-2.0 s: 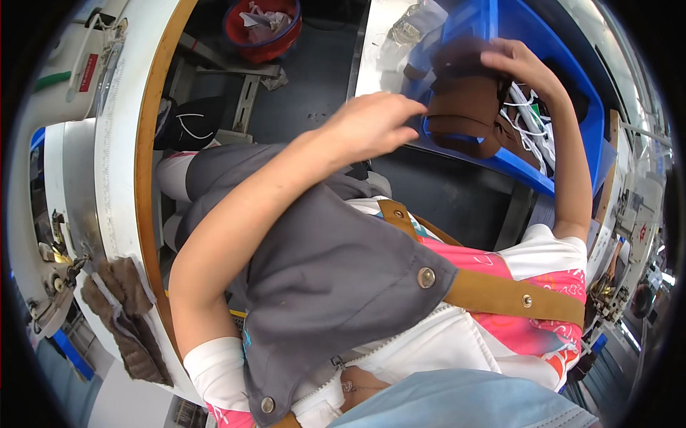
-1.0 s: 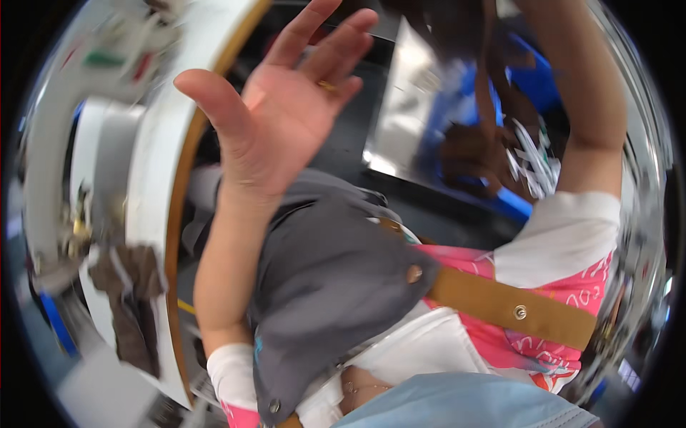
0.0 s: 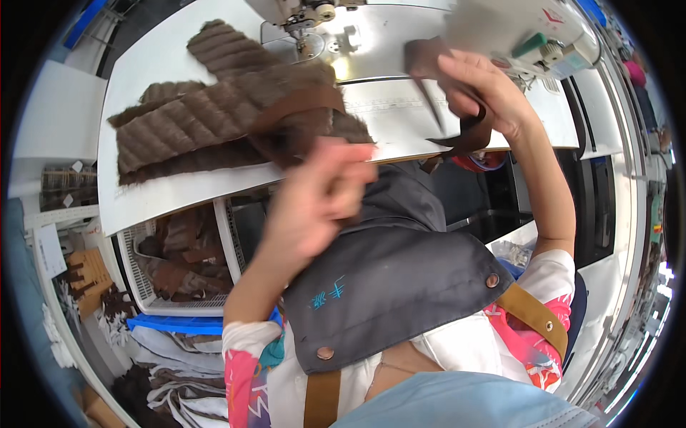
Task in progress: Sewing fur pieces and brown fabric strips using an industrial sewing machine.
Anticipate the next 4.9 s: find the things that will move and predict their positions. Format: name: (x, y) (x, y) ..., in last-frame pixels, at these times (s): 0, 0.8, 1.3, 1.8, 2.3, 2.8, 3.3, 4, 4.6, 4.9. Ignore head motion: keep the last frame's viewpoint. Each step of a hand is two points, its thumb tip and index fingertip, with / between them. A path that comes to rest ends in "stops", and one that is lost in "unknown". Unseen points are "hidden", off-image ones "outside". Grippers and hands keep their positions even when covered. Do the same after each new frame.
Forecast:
bunch of brown fabric strips: (439, 75) (400, 143) (416, 148) (406, 148) (399, 147) (404, 145) (412, 149) (393, 155) (421, 167) (407, 162)
left hand: (294, 133)/(345, 137) (430, 133)/(441, 128) (430, 134)/(446, 141) (402, 121)/(422, 113) (401, 123)/(411, 114) (403, 119)/(413, 115) (414, 126)/(428, 133) (406, 114)/(427, 128) (443, 133)/(452, 125) (426, 143)/(436, 151)
right hand: (442, 60)/(424, 80) (442, 154)/(422, 156) (456, 113)/(425, 114) (459, 101)/(427, 105) (419, 151)/(419, 145) (455, 128)/(448, 122) (465, 117)/(450, 96) (526, 87)/(517, 80) (444, 231)/(436, 228) (434, 225)/(427, 213)

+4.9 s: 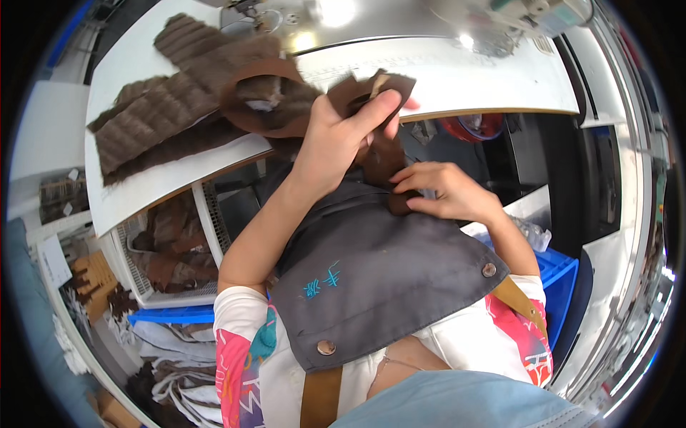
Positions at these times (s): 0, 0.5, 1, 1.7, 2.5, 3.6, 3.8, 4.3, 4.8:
bunch of brown fabric strips: (375, 123) (57, 187) (184, 81) (193, 54) (246, 58) (237, 47) (233, 44) stops
brown fur piece: (206, 56) (206, 56) (205, 70) (224, 74) (169, 55) stops
brown fur piece: (166, 112) (166, 112) (205, 99) (232, 105) stops
brown fur piece: (174, 146) (174, 146) (189, 135) (208, 131) (223, 143) stops
left hand: (385, 95)/(401, 106) (72, 92)/(73, 78) (181, 77)/(181, 60) (182, 56)/(186, 51) (239, 70)/(253, 67) (252, 29)/(255, 39) (253, 41)/(252, 44) (255, 52)/(260, 36) (250, 51)/(252, 42)
right hand: (416, 194)/(407, 182) (310, 103)/(303, 37) (287, 119)/(238, 92) (269, 126)/(241, 116) (283, 54)/(274, 49) (279, 42)/(259, 34) (275, 34)/(259, 23) (269, 34)/(267, 49) (261, 46)/(264, 59)

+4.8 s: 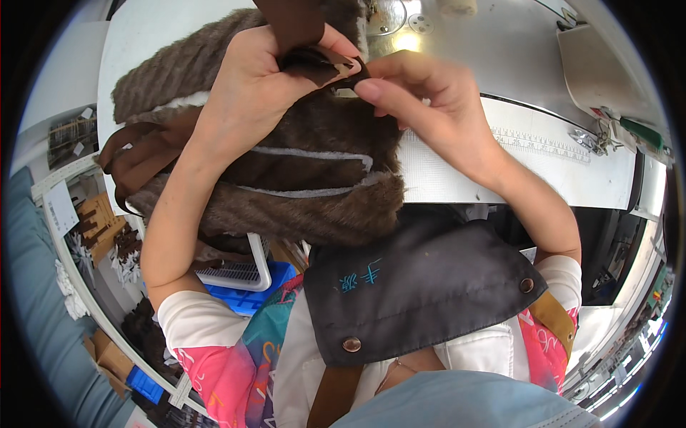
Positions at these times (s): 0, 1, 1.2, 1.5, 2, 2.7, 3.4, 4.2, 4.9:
bunch of brown fabric strips: (311, 56) (318, 62) (317, 65) (309, 65) (175, 124) (185, 120) (182, 122) (184, 123) (176, 125)
brown fur piece: (198, 64) (206, 60) (202, 63) (192, 63) (213, 52) (219, 46) (217, 51) (213, 50) (204, 46)
left hand: (343, 72)/(349, 57) (362, 47)/(360, 12) (371, 44)/(373, 7) (333, 50)/(343, 30) (311, 64)/(343, 48) (315, 40)/(365, 22) (311, 56)/(356, 38) (318, 46)/(368, 32) (311, 41)/(364, 23)
right hand: (368, 77)/(363, 91) (380, 96)/(368, 74) (385, 82)/(371, 64) (385, 78)/(372, 62) (391, 71)/(364, 51) (409, 44)/(373, 24) (407, 61)/(383, 40) (401, 35)/(385, 15) (403, 51)/(381, 31)

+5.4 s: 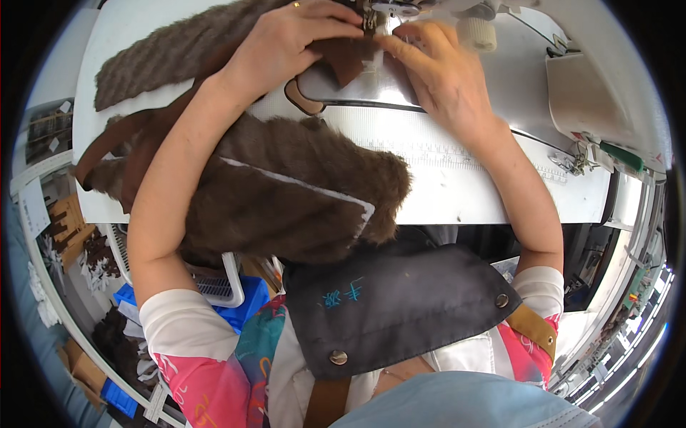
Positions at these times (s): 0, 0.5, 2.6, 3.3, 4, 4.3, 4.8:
bunch of brown fabric strips: (152, 131) (137, 128) (126, 119) (121, 128) (129, 135) (132, 125) (128, 131)
brown fur piece: (193, 45) (175, 55) (159, 47) (159, 63) (170, 59) (160, 62) (167, 58)
left hand: (309, 38)/(359, 28) (308, 30)/(358, 13) (265, 40)/(288, 26) (292, 44)/(266, 54) (320, 77)/(325, 62) (285, 35)/(290, 23) (300, 67)/(299, 63)
right hand: (402, 60)/(382, 40) (417, 124)/(406, 105) (645, 181)/(629, 160) (340, 57)/(338, 45) (345, 84)/(319, 84) (363, 114)/(325, 117) (356, 82)/(383, 97)

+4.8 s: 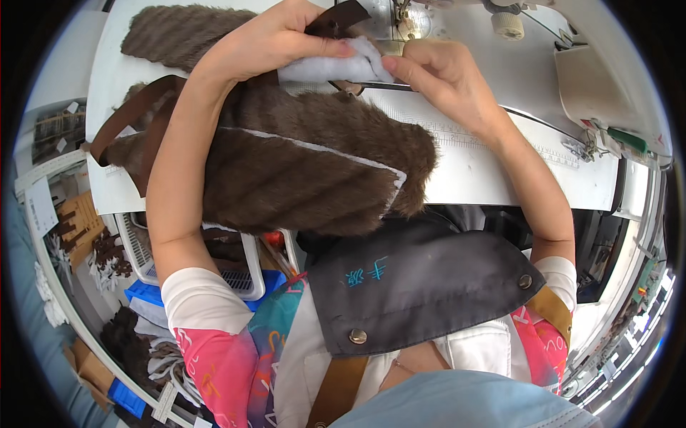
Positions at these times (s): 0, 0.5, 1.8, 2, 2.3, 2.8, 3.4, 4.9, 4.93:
bunch of brown fabric strips: (155, 107) (157, 112) (237, 67) (252, 56) (255, 55) (160, 104) (181, 102) (318, 104) (318, 104)
brown fur piece: (204, 34) (203, 37) (171, 39) (182, 31) (180, 35) (185, 39) (211, 4) stops
brown fur piece: (322, 120) (322, 120) (322, 120) (322, 120) (322, 120) (322, 120) (354, 94) (382, 95) (382, 95)
brown fur piece: (295, 182) (295, 182) (295, 182) (295, 182) (295, 182) (295, 182) (275, 173) (315, 175) (315, 175)
left hand: (336, 51)/(333, 49) (364, 54)/(356, 41) (303, 9)/(305, 14) outside outside/(306, 13) (330, 18)/(340, 11) (327, 80)/(368, 63) (401, 69)/(401, 62) (400, 69)/(401, 60)
right hand: (390, 67)/(413, 83) (452, 48)/(445, 87) (545, 52)/(550, 42) (468, 107)/(466, 87) (343, 67)/(324, 35) (419, 150)/(418, 108) (417, 57)/(413, 54) (448, 77)/(452, 50) (453, 76)/(455, 47)

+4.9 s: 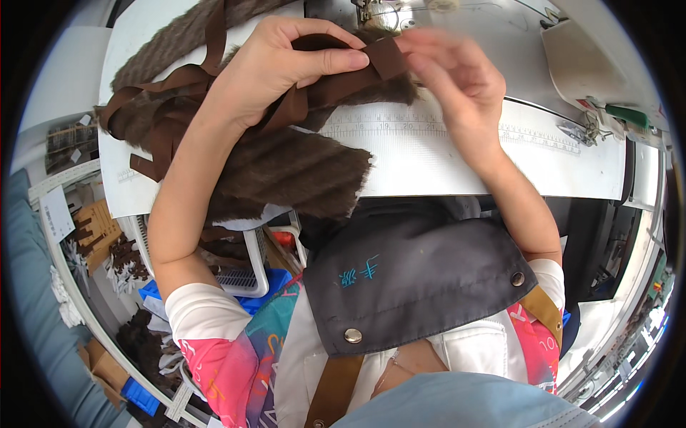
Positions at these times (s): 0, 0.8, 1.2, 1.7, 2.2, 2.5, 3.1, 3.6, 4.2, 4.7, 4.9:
bunch of brown fabric strips: (284, 107) (292, 107) (298, 103) (311, 106) (311, 108) (308, 107) (287, 105) (288, 94) (288, 101) (214, 93) (215, 98)
brown fur piece: (343, 91) (343, 91) (343, 91) (343, 91) (343, 91) (343, 91) (334, 86) (326, 77) (333, 73) (235, 68) (241, 60)
left hand: (356, 65)/(361, 56) (365, 61)/(370, 47) (369, 56)/(374, 47) (380, 65)/(390, 50) (371, 62)/(374, 57) (374, 65)/(378, 61) (356, 51)/(353, 52) (361, 43)/(349, 45) (353, 33)/(342, 27) (326, 71)/(355, 46) (327, 71)/(353, 51)
right hand: (409, 63)/(409, 34) (403, 64)/(389, 60) (425, 44)/(405, 45) (407, 58)/(396, 73) (400, 69)/(388, 69) (397, 83)/(388, 93) (404, 106)/(399, 78) (371, 88)/(365, 69) (387, 72)/(375, 57) (389, 65)/(368, 46) (389, 54)/(370, 36)

